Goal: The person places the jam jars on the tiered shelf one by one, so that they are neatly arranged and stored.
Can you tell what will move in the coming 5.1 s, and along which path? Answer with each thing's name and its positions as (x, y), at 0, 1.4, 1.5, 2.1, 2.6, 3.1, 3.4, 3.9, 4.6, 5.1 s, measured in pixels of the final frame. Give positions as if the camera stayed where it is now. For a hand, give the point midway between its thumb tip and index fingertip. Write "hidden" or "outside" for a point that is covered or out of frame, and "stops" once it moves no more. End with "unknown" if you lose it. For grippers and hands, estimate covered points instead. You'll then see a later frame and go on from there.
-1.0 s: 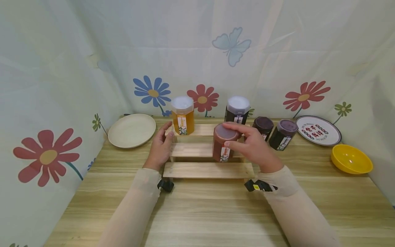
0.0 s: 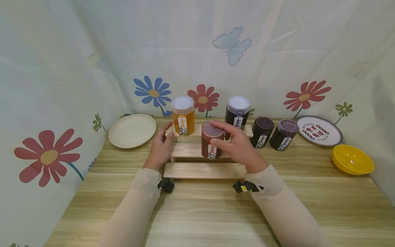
right hand: (207, 131) (248, 114) (253, 113) (260, 113) (258, 117) (254, 120) (255, 123) (254, 124) (253, 125) (257, 124)

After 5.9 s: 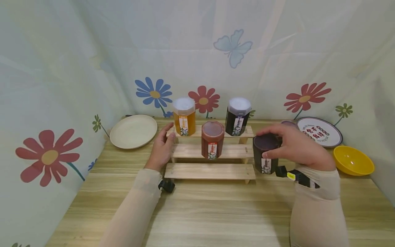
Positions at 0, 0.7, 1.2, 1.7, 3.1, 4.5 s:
dark jam jar with dark purple lid: (266, 153) (250, 161) (247, 162) (239, 162) (224, 164) (219, 168)
right hand: (253, 145) (240, 155) (242, 157) (233, 156) (218, 158) (211, 162)

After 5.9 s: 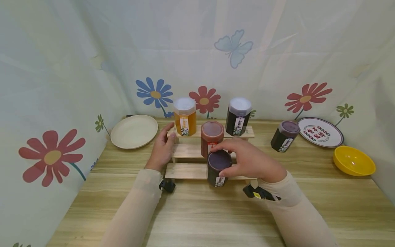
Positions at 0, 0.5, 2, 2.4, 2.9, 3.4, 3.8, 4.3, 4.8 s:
dark jam jar with dark purple lid: (219, 168) (217, 169) (202, 168) (202, 168) (196, 166) (190, 164) (188, 163) stops
right hand: (211, 162) (209, 163) (193, 161) (199, 162) (194, 161) (188, 157) (188, 155) stops

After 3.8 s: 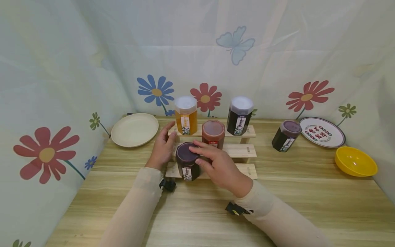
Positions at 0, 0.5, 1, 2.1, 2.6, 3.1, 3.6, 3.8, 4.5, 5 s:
dark jam jar with light purple lid: (286, 136) (286, 136) (286, 136) (286, 136) (286, 136) (287, 136) (286, 136) (285, 137) (284, 138) (279, 143)
right hand: (189, 154) (188, 153) (187, 153) (263, 118) (283, 120) (281, 126) (280, 126) (279, 127) (276, 128) (269, 134)

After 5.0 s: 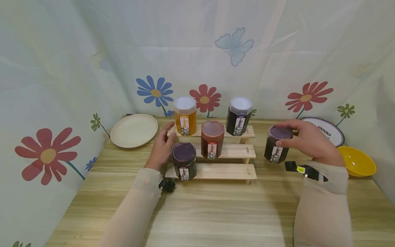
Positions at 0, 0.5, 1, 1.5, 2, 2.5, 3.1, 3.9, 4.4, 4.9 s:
dark jam jar with light purple lid: (278, 143) (274, 154) (262, 162) (253, 164) (249, 163) (249, 163) (247, 163) (240, 163) (239, 163) hidden
right hand: (268, 134) (264, 146) (252, 153) (246, 156) (244, 156) (247, 154) (244, 154) (238, 153) (237, 153) unknown

